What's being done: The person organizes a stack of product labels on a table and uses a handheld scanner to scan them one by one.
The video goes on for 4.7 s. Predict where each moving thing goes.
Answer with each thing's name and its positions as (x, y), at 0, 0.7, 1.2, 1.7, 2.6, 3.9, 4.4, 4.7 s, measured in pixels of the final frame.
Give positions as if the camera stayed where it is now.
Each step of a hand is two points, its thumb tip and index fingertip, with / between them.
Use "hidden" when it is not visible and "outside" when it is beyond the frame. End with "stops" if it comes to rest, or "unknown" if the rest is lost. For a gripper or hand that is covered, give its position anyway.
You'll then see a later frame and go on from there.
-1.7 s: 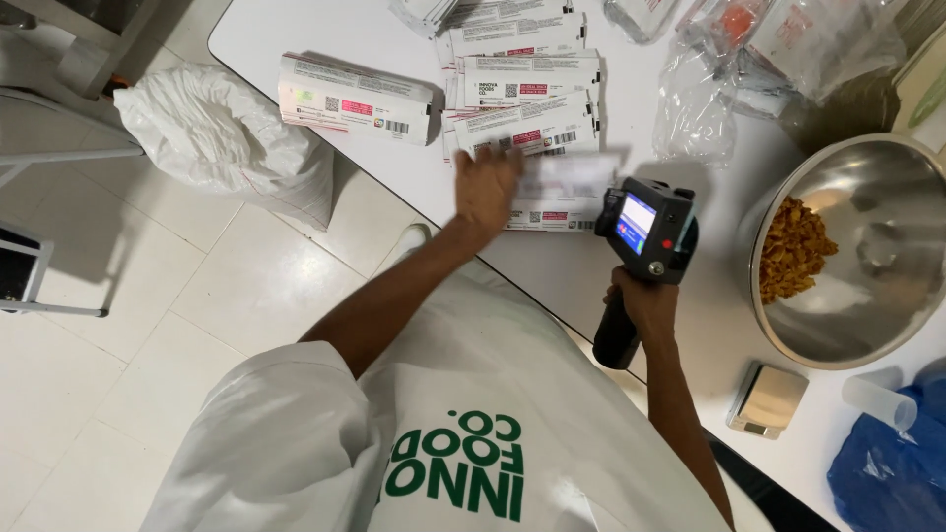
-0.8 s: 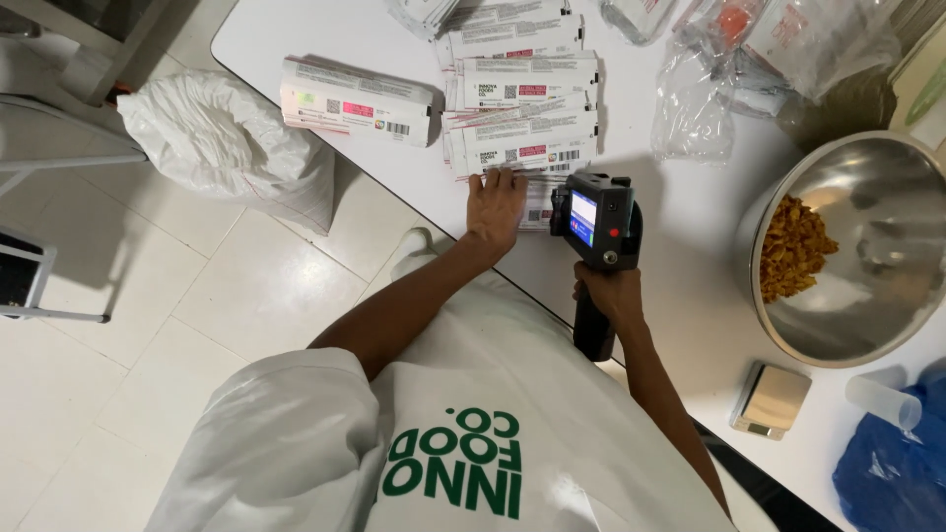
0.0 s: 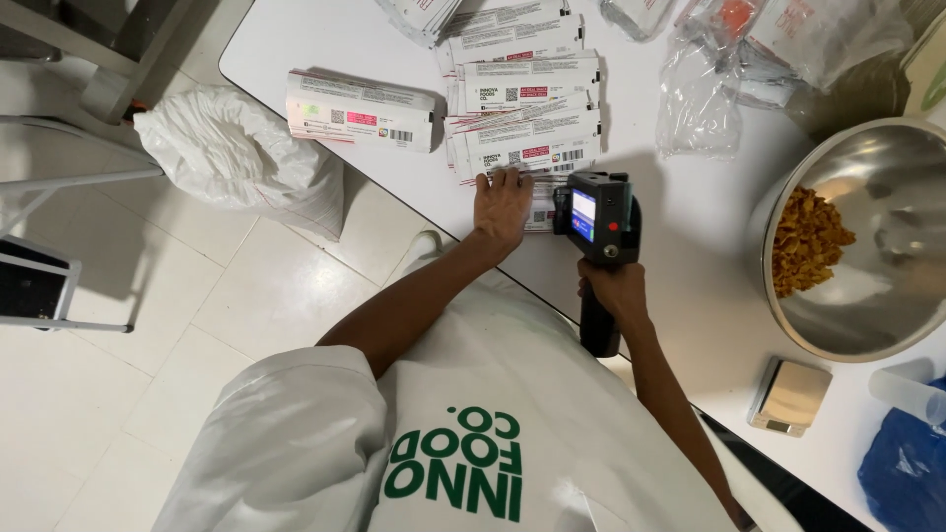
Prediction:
black handheld scanner with screen: (600, 232) (631, 237) (614, 235) (659, 261) (592, 238) (618, 246) (647, 249) (595, 240)
white label with barcode: hidden hidden hidden hidden hidden hidden (566, 186) (520, 141)
left hand: (517, 202)/(525, 189) (516, 202)/(525, 194) (520, 199)/(525, 192) (499, 124)/(495, 98) (524, 205)/(525, 192) (520, 169)/(526, 143) (526, 195)/(528, 187) (526, 204)/(526, 190)
right hand: (579, 269)/(582, 276) (602, 274)/(606, 277) (592, 274)/(595, 279) (623, 292)/(629, 296) (564, 275)/(571, 280) (575, 281)/(584, 287) (599, 285)/(609, 290) (563, 280)/(572, 284)

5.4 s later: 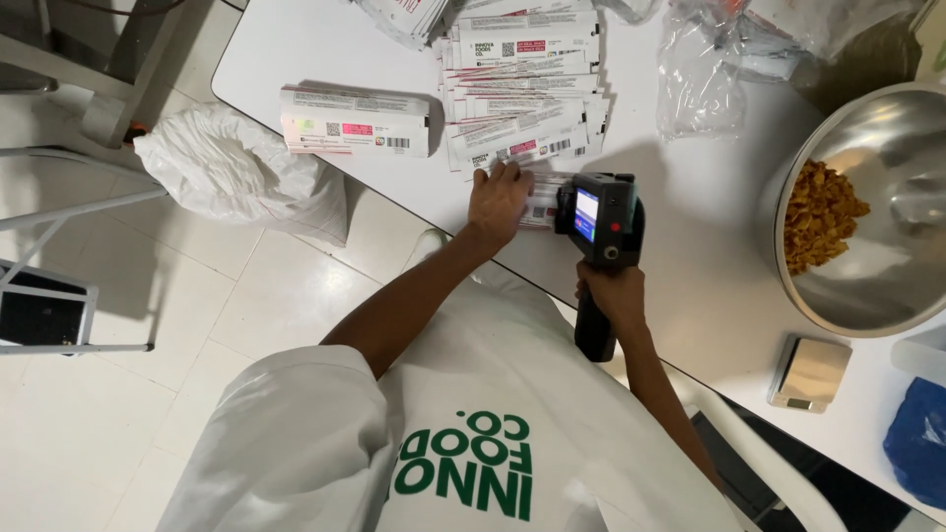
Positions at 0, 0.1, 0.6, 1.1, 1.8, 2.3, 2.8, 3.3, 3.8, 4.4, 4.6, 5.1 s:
black handheld scanner with screen: (602, 232) (609, 236) (602, 239) (623, 241) (609, 234) (641, 235) (607, 234) (646, 240) (663, 241) (654, 239) (612, 233) (670, 243)
white label with barcode: hidden hidden hidden hidden hidden (534, 140) (511, 149) hidden hidden hidden hidden hidden
white label with barcode: hidden hidden hidden hidden hidden hidden hidden (551, 161) (524, 147) hidden hidden hidden
white label with barcode: hidden hidden hidden hidden hidden hidden hidden hidden (565, 189) (523, 137) hidden hidden
white label with barcode: hidden hidden hidden hidden hidden hidden hidden hidden hidden (563, 187) (517, 143) hidden
left hand: (523, 211)/(525, 195) (523, 210)/(525, 200) (529, 211)/(528, 192) (526, 197)/(523, 177) (528, 213)/(529, 189) (516, 178)/(517, 162) (521, 210)/(521, 190) (510, 179)/(508, 165) (516, 198)/(520, 186) (517, 190)/(520, 186) (518, 200)/(518, 175) (516, 203)/(519, 204)
right hand: (576, 275)/(582, 279) (584, 275)/(590, 278) (576, 277)/(584, 283) (590, 281)/(596, 286) (582, 272)/(588, 279) (604, 277)/(612, 282) (578, 273)/(584, 278) (605, 277)/(614, 281) (618, 275)/(630, 282) (614, 274)/(620, 279) (588, 275)/(593, 283) (625, 282)/(635, 285)

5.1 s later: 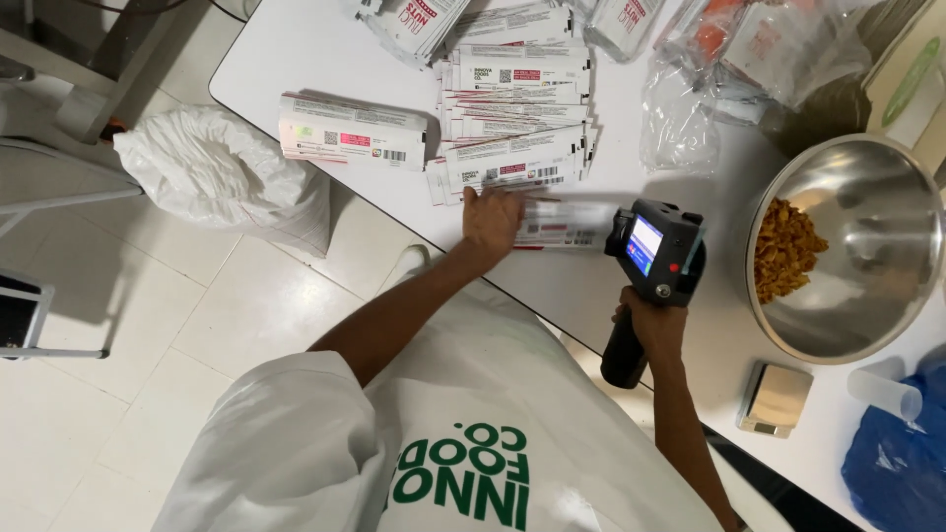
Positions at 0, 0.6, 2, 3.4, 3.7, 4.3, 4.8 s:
black handheld scanner with screen: (653, 265) (616, 255) (645, 263) (642, 261) (591, 252) (592, 257) (602, 256)
white label with barcode: (553, 216) (511, 167) hidden hidden hidden hidden hidden
white label with barcode: hidden hidden hidden (550, 208) (520, 164) hidden hidden
left hand: (507, 219)/(511, 220) (512, 225)/(517, 212) (509, 220)/(518, 201) (506, 212)/(509, 197) (510, 226)/(515, 203) (517, 235)/(518, 214) (520, 222)/(518, 193)
right hand: (611, 300)/(619, 303) (592, 291)/(598, 300) (607, 296)/(613, 301) (602, 297)/(609, 301) (570, 290)/(575, 295) (573, 295)/(579, 300) (579, 295)/(584, 300)

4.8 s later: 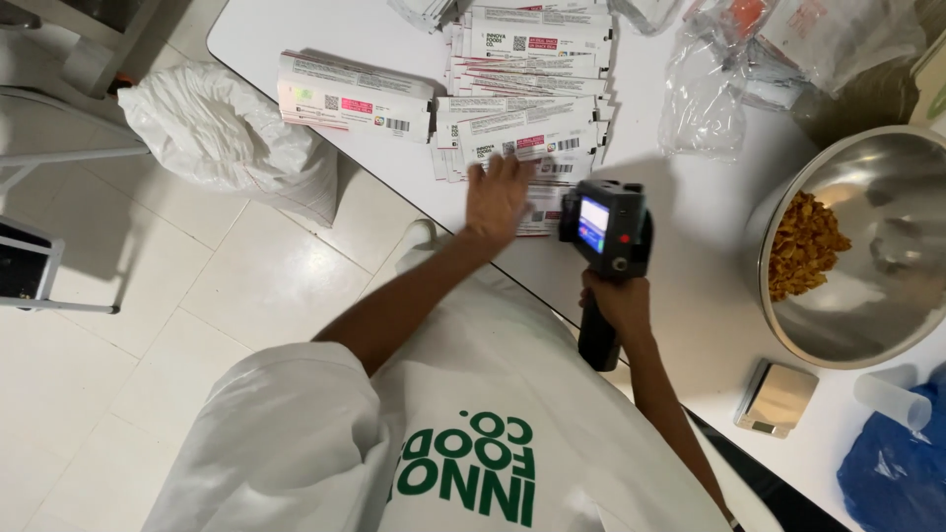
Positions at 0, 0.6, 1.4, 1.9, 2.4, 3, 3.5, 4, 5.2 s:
black handheld scanner with screen: (608, 244) (601, 244) (633, 246) (622, 247) (659, 269) (648, 275) (618, 272) (595, 264) (621, 274)
left hand: (525, 204)/(525, 173) (517, 211)/(523, 183) (516, 213)/(525, 202) (512, 214)/(522, 203) (494, 130)/(505, 84) (532, 229)/(545, 193) (522, 217)/(524, 209) stops
right hand: (581, 283)/(585, 289) (579, 281)/(585, 286) (602, 282)/(609, 288) (599, 283)/(603, 292) (620, 300)/(622, 293) (598, 300)/(603, 297) (578, 301)/(586, 308) (564, 296)/(568, 305) (580, 303)/(586, 309)

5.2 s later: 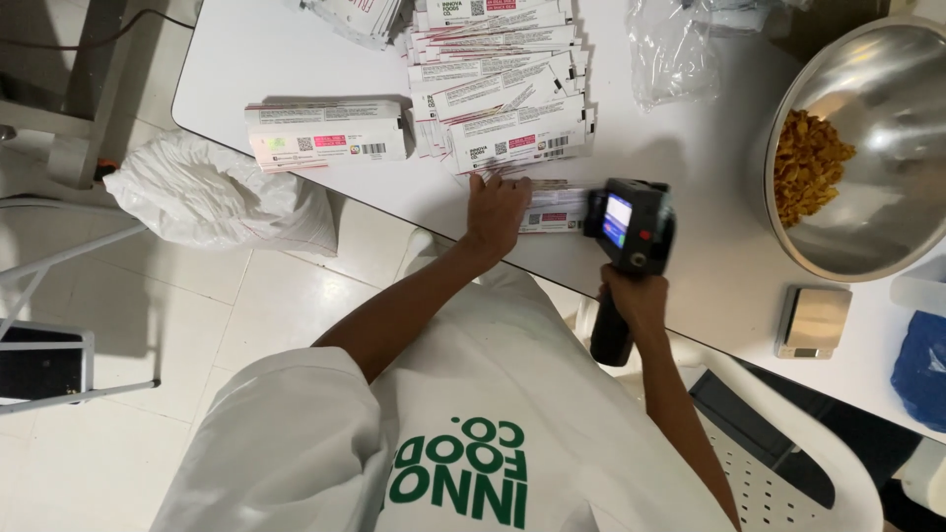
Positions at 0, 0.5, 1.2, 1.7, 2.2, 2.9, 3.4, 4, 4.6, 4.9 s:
black handheld scanner with screen: (628, 239) (621, 240) (640, 236) (644, 232) (647, 235) (616, 230) (625, 229) (602, 230) (605, 222) (633, 224)
white label with barcode: hidden hidden (542, 166) (519, 139) hidden hidden hidden hidden hidden hidden
white label with barcode: hidden hidden hidden (545, 185) (513, 141) hidden hidden hidden hidden hidden
left hand: (516, 206)/(520, 196) (516, 206)/(521, 193) (499, 188)/(501, 167) (502, 189)/(505, 168) (504, 192)/(506, 180) (508, 205)/(511, 179) (507, 189)/(508, 160) (514, 203)/(517, 191) (508, 190)/(517, 192) (493, 184)/(501, 166)

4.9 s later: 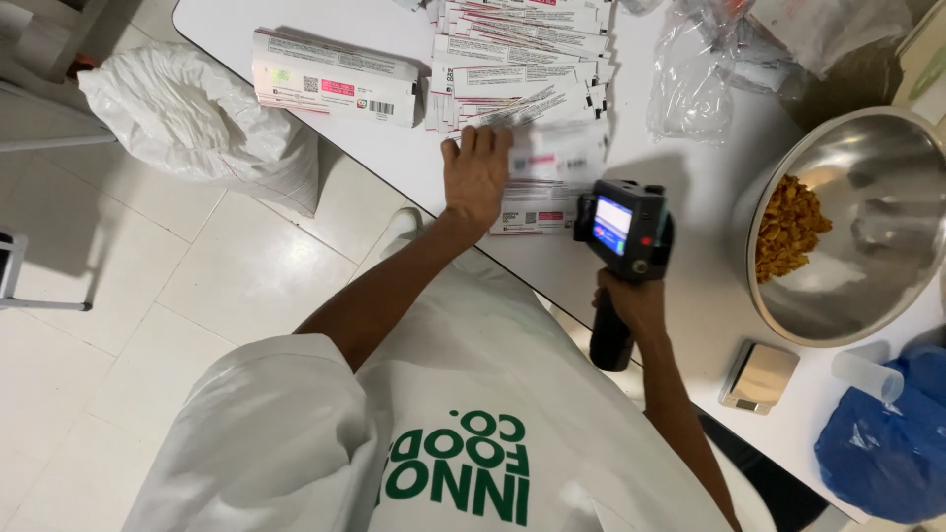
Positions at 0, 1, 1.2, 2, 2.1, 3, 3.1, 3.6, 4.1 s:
black handheld scanner with screen: (624, 244) (646, 240) (597, 232) (630, 229) (649, 235) (647, 244) (623, 237) (661, 229) (658, 230)
white label with barcode: hidden (549, 170) (527, 131) hidden hidden hidden hidden hidden hidden
white label with barcode: hidden hidden hidden hidden hidden (554, 170) (530, 141) (524, 136) hidden
left hand: (497, 174)/(509, 157) (501, 187)/(507, 165) (514, 197)/(515, 179) (516, 203)/(521, 194) (512, 182)/(516, 166) (507, 186)/(514, 161) (519, 190)/(520, 158) (514, 213)/(521, 198) (518, 185)/(516, 160)
right hand: (592, 280)/(595, 284) (608, 277)/(615, 280) (578, 272)/(582, 274) (606, 268)/(610, 272) (610, 265)/(616, 271) (610, 279)/(617, 283) (597, 276)/(602, 280) (628, 264)/(634, 270) (621, 270)/(623, 265)

